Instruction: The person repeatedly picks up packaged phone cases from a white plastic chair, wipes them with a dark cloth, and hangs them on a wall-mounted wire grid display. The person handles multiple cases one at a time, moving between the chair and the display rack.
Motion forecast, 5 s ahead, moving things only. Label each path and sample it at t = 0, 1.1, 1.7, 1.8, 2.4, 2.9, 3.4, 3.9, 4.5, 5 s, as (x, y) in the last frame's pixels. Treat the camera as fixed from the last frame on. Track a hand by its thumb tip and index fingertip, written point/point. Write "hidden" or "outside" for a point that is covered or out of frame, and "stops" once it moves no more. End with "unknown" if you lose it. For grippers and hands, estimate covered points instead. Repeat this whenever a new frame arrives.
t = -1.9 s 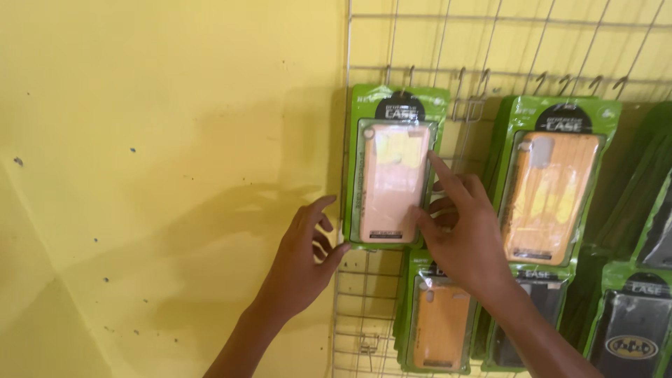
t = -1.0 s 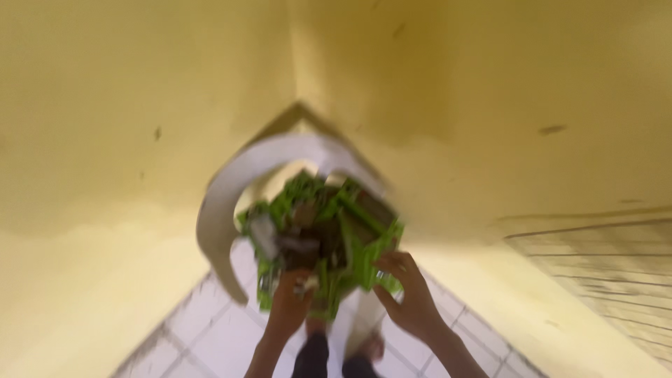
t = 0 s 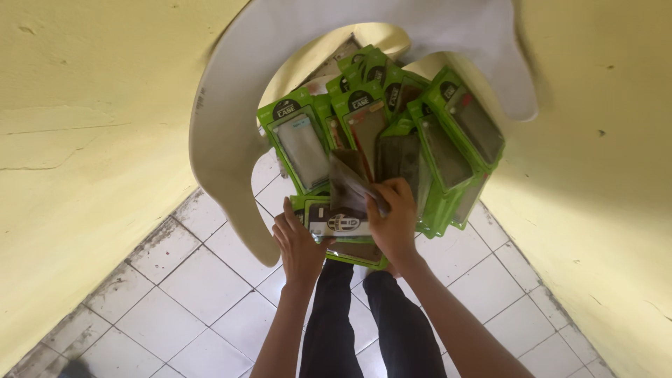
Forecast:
dark cloth: (352, 184) outside hidden hidden hidden hidden outside hidden hidden hidden
packaged Juventus phone case: (336, 222) outside outside outside hidden hidden hidden hidden outside outside
left hand: (334, 241)/(285, 201) outside/(373, 345) outside outside unknown
right hand: (371, 199)/(372, 189) outside unknown

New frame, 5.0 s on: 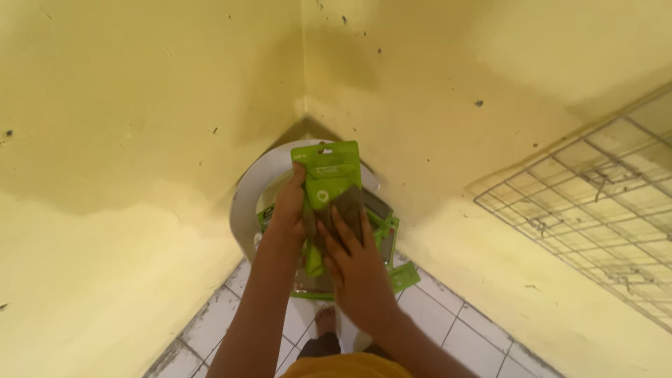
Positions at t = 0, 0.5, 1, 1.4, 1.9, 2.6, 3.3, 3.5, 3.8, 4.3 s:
dark cloth: (344, 215) (334, 251) (332, 259) (329, 251) (332, 244) stops
packaged Juventus phone case: (333, 205) (314, 191) (299, 276) (313, 303) (353, 265) (564, 293) hidden hidden hidden hidden
left hand: (297, 162)/(323, 154) (274, 158)/(301, 150) (269, 248)/(291, 244) (285, 281)/(305, 280) (330, 238)/(347, 238) (549, 273)/(546, 217) unknown
right hand: (329, 258)/(320, 224) (333, 298)/(318, 263) (331, 270)/(326, 256) (326, 274)/(325, 253) (357, 259)/(358, 243) (611, 308)/(593, 285) unknown

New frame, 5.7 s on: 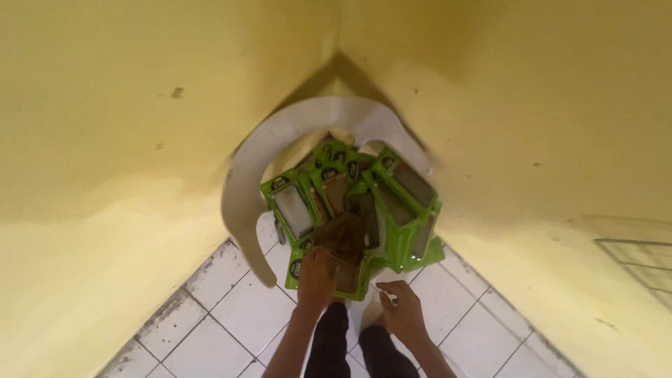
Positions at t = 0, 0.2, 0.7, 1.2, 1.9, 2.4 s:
dark cloth: (340, 237) (346, 235) (355, 229) (387, 265) (389, 275) (419, 320)
packaged brown phone case: (335, 277) (335, 277) (335, 277) (335, 277) (325, 263) (333, 317)
left hand: (334, 269)/(326, 250) (324, 249)/(318, 224) (351, 262)/(353, 246) (328, 283)/(302, 286) (311, 265)/(317, 265) (315, 311)/(316, 296)
right hand: (383, 297)/(379, 288) (380, 302)/(377, 295) (391, 278)/(386, 274) (398, 260)/(388, 260) (398, 269)/(393, 266) (429, 322)/(421, 303)

